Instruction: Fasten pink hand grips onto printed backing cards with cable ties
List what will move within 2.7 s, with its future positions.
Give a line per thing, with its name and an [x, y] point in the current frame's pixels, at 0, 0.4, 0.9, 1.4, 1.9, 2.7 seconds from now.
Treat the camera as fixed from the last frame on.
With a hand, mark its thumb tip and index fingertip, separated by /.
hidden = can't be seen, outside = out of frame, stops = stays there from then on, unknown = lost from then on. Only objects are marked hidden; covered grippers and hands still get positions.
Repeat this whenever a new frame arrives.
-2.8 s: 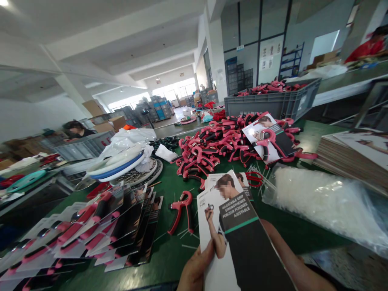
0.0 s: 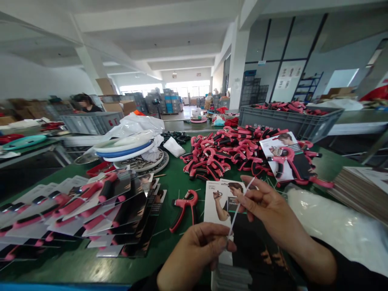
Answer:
white cable tie: [238, 209] [228, 209] [244, 231] [284, 233] [275, 246] [268, 264]
left hand: [230, 238]/[231, 234] [224, 232]/[227, 222] [250, 254]/[249, 241] [206, 231]/[205, 225] [213, 244]/[209, 237] [214, 236]/[217, 235]
right hand: [239, 194]/[241, 178] [237, 206]/[227, 200] [235, 206]/[228, 201] [251, 219]/[243, 214] [244, 243]/[238, 246] [242, 252]/[228, 249]

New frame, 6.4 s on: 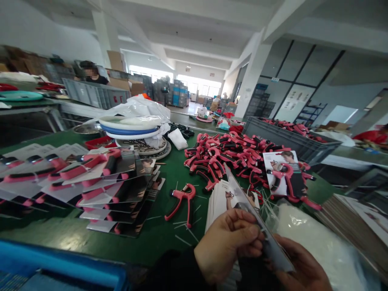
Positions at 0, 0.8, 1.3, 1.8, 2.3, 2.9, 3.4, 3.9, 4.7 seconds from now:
printed backing card: [255, 217] [246, 212] [232, 212] [230, 213] [227, 217] [238, 230] [236, 234] [243, 241] [243, 241]
pink and black hand grip: [183, 200] [183, 200] [183, 200] [183, 200] [183, 200] [183, 200] [181, 187] [243, 214] [239, 230]
white cable tie: [267, 238] [274, 245] [235, 227] [223, 231] [212, 222] [202, 214] [195, 214] [200, 220] [211, 232]
left hand: [263, 229]/[254, 221] [251, 222]/[241, 218] [232, 224]/[227, 224] unknown

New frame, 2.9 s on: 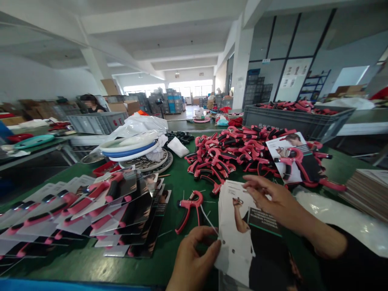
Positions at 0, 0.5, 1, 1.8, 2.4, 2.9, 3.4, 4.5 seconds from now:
printed backing card: [250, 233] [249, 237] [255, 245] [255, 245] [255, 245] [255, 245] [258, 248] [261, 248]
pink and black hand grip: [192, 208] [185, 197] [248, 217] [251, 233] [252, 234] [253, 236] [253, 234] [257, 234]
white cable tie: [209, 222] [204, 222] [209, 228] [221, 240] [225, 257] [229, 245] [232, 251] [232, 251]
white cable tie: [249, 218] [263, 208] hidden hidden [251, 213] [262, 237] [253, 217] [258, 215]
left hand: [213, 236]/[215, 230] [179, 207]/[179, 203] [242, 241]/[238, 217] [228, 252]/[233, 246] [222, 255]/[228, 246] [236, 253]/[236, 260] [240, 205]/[241, 203] [245, 212]/[261, 214]
right hand: [247, 192]/[239, 183] [271, 213]/[262, 204] [269, 231]/[249, 214] [299, 266]/[258, 229] [265, 246]/[256, 247] [267, 242]/[260, 240] [261, 226]/[256, 230] [259, 217]/[258, 226]

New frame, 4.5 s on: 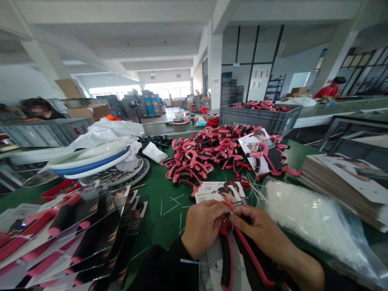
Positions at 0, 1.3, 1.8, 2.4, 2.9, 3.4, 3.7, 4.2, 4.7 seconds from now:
printed backing card: [233, 247] [236, 250] [236, 247] [228, 254] [229, 256] [229, 258] [230, 255] stops
pink and black hand grip: [230, 233] [233, 235] [236, 231] [229, 237] [230, 238] [232, 238] [232, 237] [229, 244] [225, 243]
white cable tie: [195, 263] [195, 263] [195, 263] [195, 263] [195, 263] [195, 263] [195, 263] [195, 263] [209, 281]
white cable tie: [230, 213] [234, 219] [240, 219] [231, 236] [232, 240] [235, 245] [231, 242] [228, 235] [228, 235]
left hand: [218, 213]/[233, 211] [230, 216]/[234, 211] [235, 227]/[239, 223] [231, 236]/[234, 223] [236, 246]/[233, 232] [231, 235]/[232, 231] [236, 234]/[234, 232] [183, 278]/[189, 254] [207, 271]/[219, 257]
right hand: [230, 215]/[231, 225] [236, 217]/[233, 216] [251, 217]/[246, 219] [247, 258]/[236, 263] [245, 258]/[242, 269] [248, 241]/[247, 256] [249, 266]/[237, 273] [253, 279]/[242, 281] [241, 271]/[230, 271]

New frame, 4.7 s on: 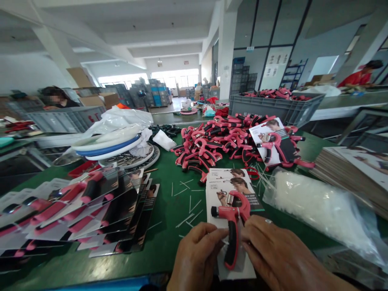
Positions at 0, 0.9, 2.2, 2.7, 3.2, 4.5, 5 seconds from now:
printed backing card: [238, 229] [239, 227] [238, 228] [238, 226] [237, 223] [246, 230] [248, 226]
pink and black hand grip: [235, 220] [235, 219] [234, 219] [234, 218] [234, 217] [242, 223] [244, 221]
white cable tie: [226, 241] [233, 234] [233, 234] [234, 237] [239, 238] [251, 259] [240, 247]
left hand: [218, 240]/[229, 231] [219, 238]/[227, 232] [221, 237]/[228, 231] [226, 240]/[233, 234] [238, 243]/[238, 241] [235, 259]/[244, 252] [230, 255]/[239, 255]
right hand: [250, 243]/[239, 243] [239, 237]/[237, 242] [239, 237]/[238, 244] [238, 238]/[237, 244] [245, 242]/[244, 246] unknown

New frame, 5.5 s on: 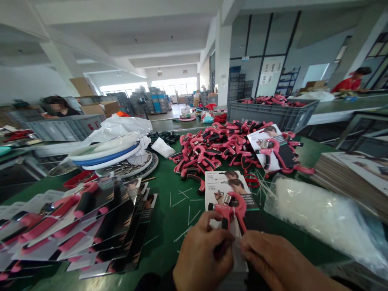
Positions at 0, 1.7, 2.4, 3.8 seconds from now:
white cable tie: [236, 240] [248, 251] [248, 251] [232, 242]
red-handled scissors: [251, 180] [259, 207] [251, 207] [263, 239]
left hand: [225, 248]/[235, 241] [229, 228]/[233, 234] [231, 227]/[234, 235] [217, 243]/[217, 232]
right hand: [254, 259]/[248, 270] [271, 213]/[256, 214] [262, 213]/[247, 211] [273, 261]/[259, 237]

